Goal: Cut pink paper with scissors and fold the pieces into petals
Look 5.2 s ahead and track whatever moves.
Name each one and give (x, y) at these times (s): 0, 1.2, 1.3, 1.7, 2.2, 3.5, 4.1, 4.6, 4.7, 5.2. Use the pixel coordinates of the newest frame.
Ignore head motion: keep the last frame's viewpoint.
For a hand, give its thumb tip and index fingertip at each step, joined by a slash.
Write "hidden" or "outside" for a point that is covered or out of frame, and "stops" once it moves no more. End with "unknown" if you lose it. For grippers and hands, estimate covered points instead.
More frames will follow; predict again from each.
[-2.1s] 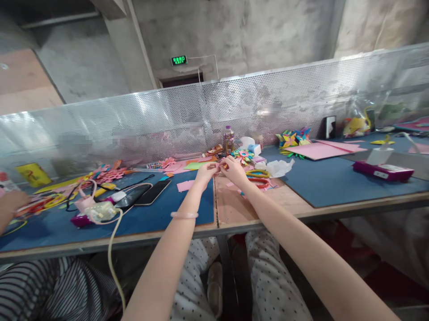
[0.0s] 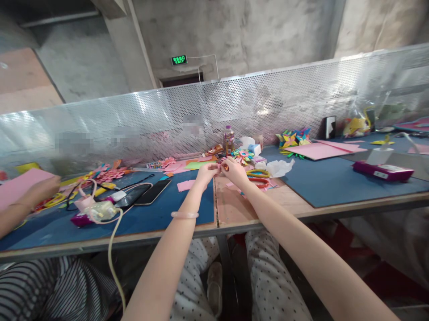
left hand: (222, 169)/(223, 166) (220, 170)/(222, 167) (220, 171)/(221, 168) (220, 172)/(220, 169) (222, 166)/(223, 168) (217, 163)/(220, 163) (216, 163)/(218, 164) (220, 166)/(220, 164) stops

